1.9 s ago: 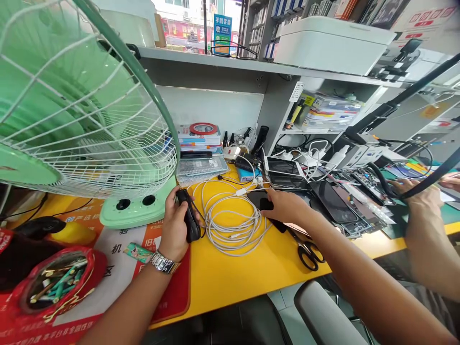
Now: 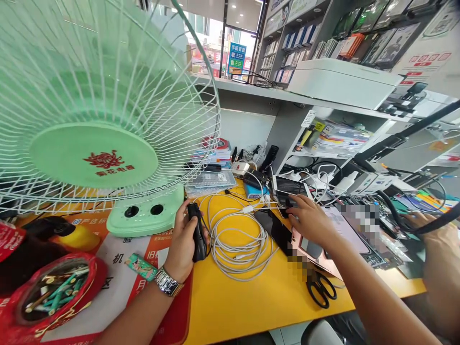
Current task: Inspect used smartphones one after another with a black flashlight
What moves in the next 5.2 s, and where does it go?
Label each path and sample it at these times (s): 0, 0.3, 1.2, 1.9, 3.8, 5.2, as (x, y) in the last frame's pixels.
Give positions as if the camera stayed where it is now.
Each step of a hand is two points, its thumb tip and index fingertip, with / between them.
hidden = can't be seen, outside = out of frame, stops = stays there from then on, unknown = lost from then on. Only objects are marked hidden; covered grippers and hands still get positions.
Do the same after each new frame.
black flashlight: (197, 232) (195, 232) (195, 230) (196, 231) (208, 219) (207, 218)
left hand: (200, 216)/(190, 200) (197, 215)/(188, 199) (196, 214)/(188, 199) (198, 211)/(189, 200) (197, 248)/(208, 225) (194, 252)/(206, 238)
right hand: (291, 216)/(288, 212) (286, 211)/(291, 209) (289, 196)/(291, 190) (309, 208)/(304, 203) unknown

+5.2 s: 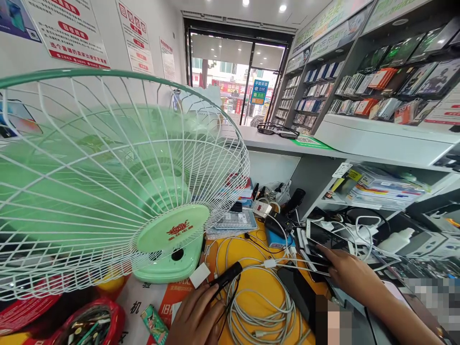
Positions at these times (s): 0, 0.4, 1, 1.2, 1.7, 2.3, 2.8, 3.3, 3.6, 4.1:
white-edged smartphone: (331, 239) (324, 237) (329, 245) (329, 245) (329, 245) (336, 254) (340, 254) (341, 253) (342, 255) (331, 247)
left hand: (209, 319)/(223, 303) (209, 320)/(223, 303) (211, 321)/(222, 303) (209, 320)/(222, 303) (250, 329)/(266, 317) (310, 263)/(317, 258) (319, 263)/(332, 253) (318, 253)/(331, 251) (316, 251)/(332, 250) unknown
right hand: (335, 266)/(316, 246) (330, 239)/(320, 229) (320, 257)/(315, 246) (315, 274)/(307, 260) (320, 273)/(322, 269) (322, 277)/(328, 276) (323, 275)/(329, 276) (324, 275)/(331, 279) (323, 279)/(331, 281) (325, 254)/(328, 237)

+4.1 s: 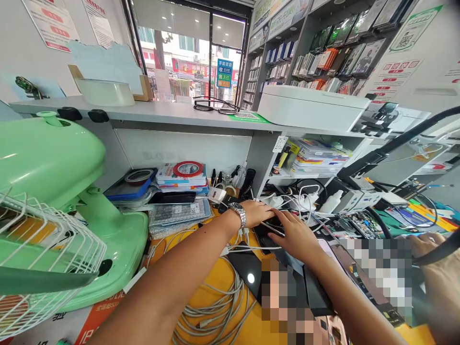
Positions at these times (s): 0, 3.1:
white-edged smartphone: (275, 220) (269, 208)
right hand: (272, 227)/(275, 211) (263, 210)/(270, 199)

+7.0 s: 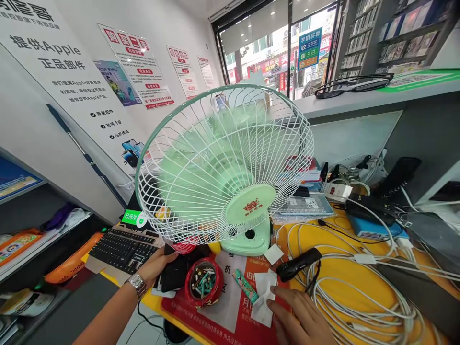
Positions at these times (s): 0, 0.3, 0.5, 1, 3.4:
black flashlight: (299, 264) (299, 264) (299, 264) (299, 264) (385, 246)
black smartphone: (175, 272) (175, 272) (175, 272) (176, 269) (287, 303)
right hand: (285, 312)/(269, 305) (286, 317)/(266, 310) (288, 317)/(267, 308) (286, 318)/(267, 310) (407, 223)/(385, 219)

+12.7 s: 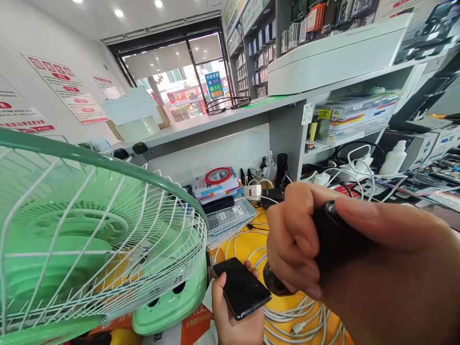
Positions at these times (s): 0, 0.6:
black flashlight: (316, 244) (334, 249)
black smartphone: (241, 287) (243, 277)
left hand: (227, 271)/(235, 266) (233, 268)/(242, 257)

